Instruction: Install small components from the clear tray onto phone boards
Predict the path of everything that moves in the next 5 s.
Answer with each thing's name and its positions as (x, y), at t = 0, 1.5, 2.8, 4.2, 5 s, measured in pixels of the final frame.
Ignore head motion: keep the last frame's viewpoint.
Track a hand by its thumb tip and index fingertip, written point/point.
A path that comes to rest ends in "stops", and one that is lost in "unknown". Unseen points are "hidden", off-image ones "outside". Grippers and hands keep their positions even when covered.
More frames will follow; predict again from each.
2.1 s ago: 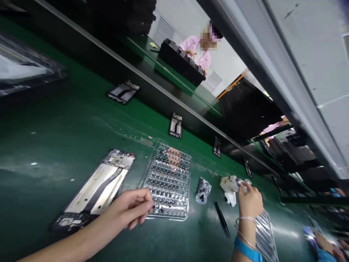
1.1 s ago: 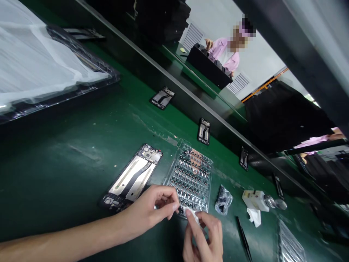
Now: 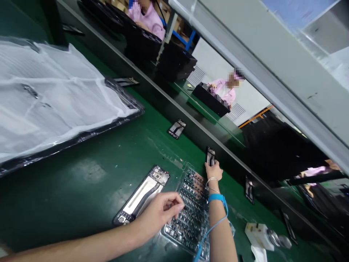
open phone assembly with black flex cable: (210, 157) (193, 248) (186, 255) (232, 174) (232, 174)
small black camera module: (184, 207) (188, 223) (187, 238) hidden hidden
left hand: (186, 206)/(182, 213) (181, 224)/(189, 230) (185, 242)/(186, 240) (181, 212)/(187, 201) (183, 238)/(187, 235)
right hand: (211, 161)/(215, 160) (195, 236)/(189, 239) (189, 240)/(189, 250) (214, 208)/(214, 206) (195, 244)/(193, 253)

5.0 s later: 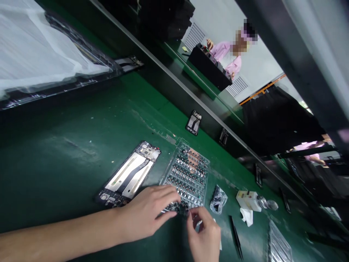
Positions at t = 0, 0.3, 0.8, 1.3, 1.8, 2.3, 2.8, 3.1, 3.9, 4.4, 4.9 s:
open phone assembly with black flex cable: (194, 122) (194, 122) (194, 122) (194, 122) (194, 122) (194, 122) (194, 122) (194, 122) (194, 122) (212, 135) (176, 181)
small black camera module: (188, 213) (178, 215) (177, 212) (176, 214) (175, 224) (176, 224) (176, 215) (176, 215) (176, 214) (176, 210) (173, 175)
left hand: (174, 210)/(179, 207) (172, 212)/(171, 223) (174, 212)/(170, 220) (175, 209)/(167, 220) (176, 218)/(172, 231) (177, 220)/(173, 232) (177, 212)/(172, 221) (177, 211)/(172, 221) (177, 212)/(174, 223) (178, 208)/(173, 217) (174, 173)/(172, 179)
right hand: (188, 213)/(186, 219) (180, 214)/(176, 228) (173, 217)/(174, 226) (197, 202)/(197, 208) (225, 219)/(225, 217) (219, 209)/(217, 210) (205, 212)/(204, 214) (178, 220)/(177, 222) (205, 176)/(205, 174) (214, 140)/(218, 140) (179, 209)/(194, 188)

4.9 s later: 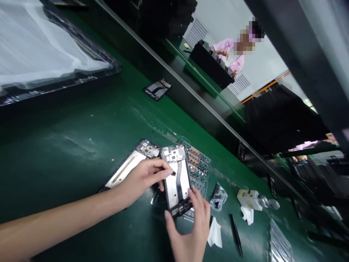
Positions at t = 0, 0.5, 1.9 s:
open phone assembly with black flex cable: (177, 180) (187, 241) (176, 239)
small black camera module: (173, 173) (178, 192) (181, 207)
left hand: (174, 171)/(173, 178) (174, 188)/(177, 197) (173, 215)/(179, 207)
right hand: (179, 207)/(195, 187) (190, 203)/(184, 192) (182, 206)/(180, 214)

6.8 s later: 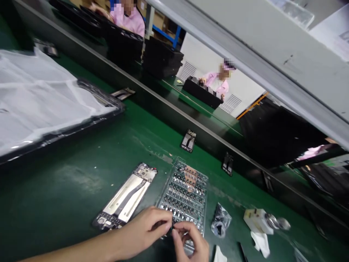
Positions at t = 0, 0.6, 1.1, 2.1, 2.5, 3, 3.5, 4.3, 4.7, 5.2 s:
open phone assembly with black flex cable: (189, 140) (189, 140) (189, 140) (189, 140) (189, 140) (189, 140) (203, 150) (163, 196) (161, 244) (150, 242)
small black camera module: (172, 226) (174, 238) (171, 243) (171, 232) (171, 232) (168, 227) (169, 219) (167, 196) (171, 218) (169, 215)
left hand: (173, 225)/(161, 239) (170, 242)/(167, 259) (165, 249)/outside (169, 233)/(162, 247) (170, 233)/(162, 248) (171, 221)/(162, 238) (172, 214)/(167, 232) (167, 194)/(169, 203) (171, 217)/(171, 232) (161, 213)/(169, 218)
right hand: (175, 228)/(173, 231) (197, 226)/(195, 233) (223, 237)/(221, 240) (176, 240)/(170, 236) (173, 239)/(171, 238) (172, 247)/(166, 231) (204, 157)/(210, 155) (174, 221)/(188, 201) (189, 224)/(182, 216) (179, 228)/(172, 229)

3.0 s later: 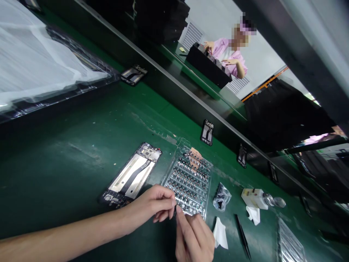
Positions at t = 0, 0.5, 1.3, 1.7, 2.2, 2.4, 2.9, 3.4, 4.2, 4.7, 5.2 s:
open phone assembly with black flex cable: (207, 132) (210, 132) (176, 183) (177, 232) (168, 235) (167, 236) (172, 233) (166, 234) (157, 240) (188, 222) (176, 223)
small black camera module: (176, 206) (178, 200) (175, 178) (180, 199) (179, 197) (179, 197) (185, 196) (182, 206) (179, 208) hidden hidden
left hand: (180, 201)/(171, 216) (181, 196)/(176, 211) (176, 176)/(178, 185) (181, 198)/(180, 211) (170, 195)/(179, 200) (170, 205)/(178, 205) (175, 202)/(184, 195) (173, 221)/(183, 205) (177, 208)/(176, 209) (172, 251)/(197, 208) (174, 198)/(204, 234)
right hand: (180, 222)/(176, 211) (210, 140)/(216, 139) (182, 201)/(196, 183) (196, 203)/(188, 196) (187, 207)/(180, 207) (186, 210)/(180, 211) (190, 208)/(183, 204) (184, 207)/(183, 215) (181, 208)/(182, 218) (212, 209)/(203, 200) (206, 214)/(196, 217)

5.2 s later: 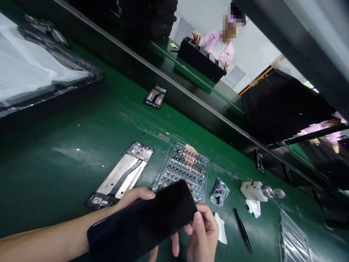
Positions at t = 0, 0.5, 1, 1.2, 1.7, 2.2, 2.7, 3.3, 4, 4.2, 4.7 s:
open phone assembly with black flex cable: (145, 224) (153, 189) (206, 134) stops
small black camera module: hidden hidden hidden hidden (182, 207) (172, 202) (170, 206) (171, 206) (174, 212) (169, 228) (168, 230)
left hand: (160, 196)/(194, 231) (163, 179)/(154, 145) (164, 186)/(171, 164) (164, 192)/(175, 174) (168, 198)/(178, 195) (175, 202)/(168, 218) (170, 204)/(158, 219) (169, 205)/(162, 216) (171, 215)/(167, 229) (169, 223)/(167, 236) (168, 223)/(160, 236)
right hand: (198, 210)/(190, 214) (150, 233)/(166, 199) (217, 139)/(213, 140) (219, 150)/(218, 147) (185, 205)/(183, 210) (175, 199)/(172, 201) (170, 208)/(169, 213) (171, 210)/(171, 212) (194, 202)/(195, 208) (193, 201)/(194, 205) (218, 204)/(218, 202)

